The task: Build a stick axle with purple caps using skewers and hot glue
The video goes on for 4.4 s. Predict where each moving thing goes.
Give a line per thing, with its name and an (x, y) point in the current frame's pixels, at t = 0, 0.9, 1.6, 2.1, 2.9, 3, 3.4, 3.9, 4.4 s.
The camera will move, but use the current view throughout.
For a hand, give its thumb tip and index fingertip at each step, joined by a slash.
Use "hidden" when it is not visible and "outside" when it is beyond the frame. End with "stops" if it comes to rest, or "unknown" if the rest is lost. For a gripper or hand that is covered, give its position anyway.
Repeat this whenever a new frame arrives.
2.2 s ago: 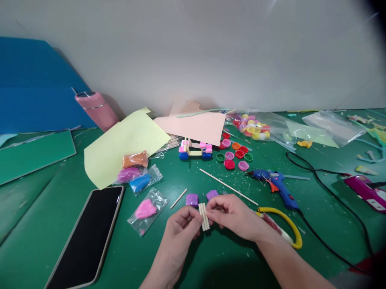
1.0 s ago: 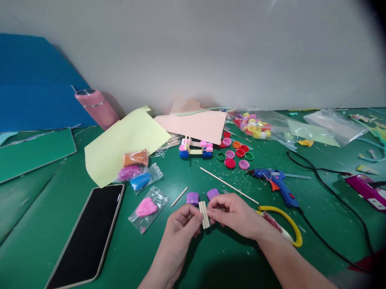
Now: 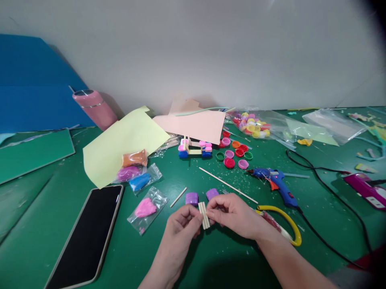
left hand: (204, 213)/(201, 224) (203, 218)/(205, 221) (204, 219)/(205, 210) (202, 221)/(205, 212) stops
right hand: (202, 216)/(204, 221) (207, 219)/(202, 210) (207, 215)/(203, 204) stops

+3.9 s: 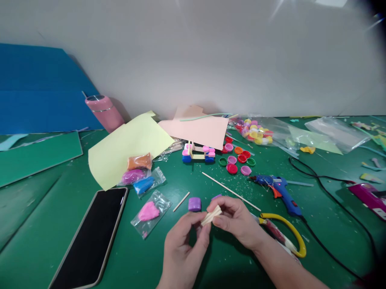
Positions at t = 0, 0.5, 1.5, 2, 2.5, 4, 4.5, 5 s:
bundle of short wooden sticks: (212, 215) (212, 215) (216, 233) (210, 223) (218, 227) (206, 215) (206, 216) (180, 201)
left hand: (205, 227)/(209, 218) (206, 227)/(209, 218) (218, 236)/(214, 242) (213, 224)/(209, 235) (218, 233)/(219, 240) (205, 219)/(207, 228) (206, 219)/(207, 226) (181, 204)/(182, 207)
right hand: (211, 221)/(208, 213) (211, 222)/(207, 213) (216, 230)/(203, 222) (232, 194)/(227, 186) (213, 224)/(216, 231) (230, 205)/(220, 194) (236, 198)/(234, 211) (304, 173)/(305, 193)

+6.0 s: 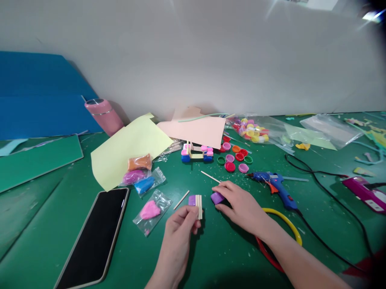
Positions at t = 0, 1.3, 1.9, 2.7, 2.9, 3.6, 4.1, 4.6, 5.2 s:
bundle of short wooden sticks: (199, 207) (220, 241) (233, 233) (228, 229) (224, 229) (227, 230) (226, 231) (227, 232) (217, 218)
purple square cap: (193, 201) (193, 201) (193, 201) (199, 215) (201, 223) stops
left hand: (196, 207)/(198, 218) (212, 243)/(207, 261) (196, 221)/(197, 210) (199, 219)/(203, 213) (201, 227)/(206, 221) (202, 227)/(205, 215) (202, 230)/(201, 210) (176, 201)/(177, 198) (203, 228)/(204, 217)
right hand: (217, 204)/(209, 191) (219, 246)/(208, 236) (232, 228)/(226, 229) (229, 224)/(223, 227) (225, 226)/(218, 230) (225, 234)/(225, 233) (224, 234)/(223, 232) (226, 236)/(227, 236) (218, 213)/(215, 221)

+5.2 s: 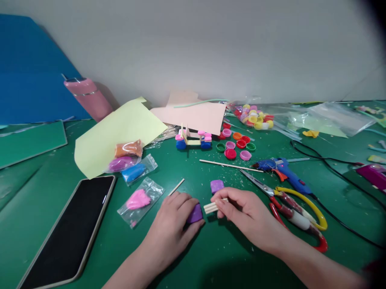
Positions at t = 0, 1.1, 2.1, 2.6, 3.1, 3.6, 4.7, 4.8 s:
bundle of short wooden sticks: (213, 207) (207, 209) stops
purple square cap: (194, 213) (191, 213) (188, 215) (187, 214) (187, 213) (184, 211) stops
left hand: (198, 219)/(200, 207) (192, 217)/(200, 206) (195, 212)/(201, 210) (194, 216)/(198, 204) (193, 218)/(196, 203) (189, 214)/(192, 201) (186, 214)/(192, 195) (185, 214)/(191, 194)
right hand: (216, 201)/(212, 211) (211, 202)/(203, 209) (206, 209)/(200, 206) (205, 212)/(199, 209) (207, 210)/(201, 207) (207, 210)/(201, 205) (216, 205)/(207, 201) (226, 195)/(219, 191)

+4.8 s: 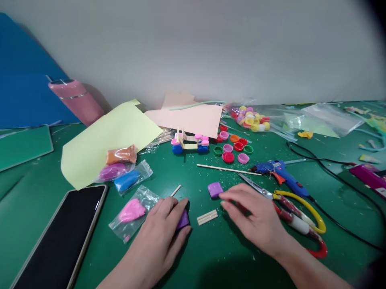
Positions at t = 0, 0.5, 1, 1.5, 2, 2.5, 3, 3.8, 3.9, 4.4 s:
blue hot glue gun: (278, 169) (280, 170) (301, 160) (245, 186) (243, 201) (236, 199) stops
right hand: (226, 203)/(218, 199) (287, 181)/(285, 172) (297, 173)/(295, 174) (248, 206)/(250, 206) (246, 221)/(238, 210) (239, 217)/(237, 213) (239, 219)/(231, 209) (238, 215)/(233, 207) (238, 216)/(234, 206) (239, 216)/(231, 202)

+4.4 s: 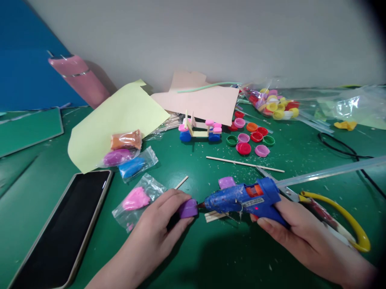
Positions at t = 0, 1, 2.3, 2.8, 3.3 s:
blue hot glue gun: (253, 198) (253, 198) (277, 165) (290, 158) (313, 154)
left hand: (187, 215)/(193, 203) (187, 215)/(193, 204) (187, 215)/(193, 199) (204, 222)/(205, 207) (230, 223)/(225, 227)
right hand: (256, 219)/(245, 201) (257, 220)/(245, 202) (274, 187)/(270, 189) (289, 184)/(285, 187) (303, 182)/(296, 180)

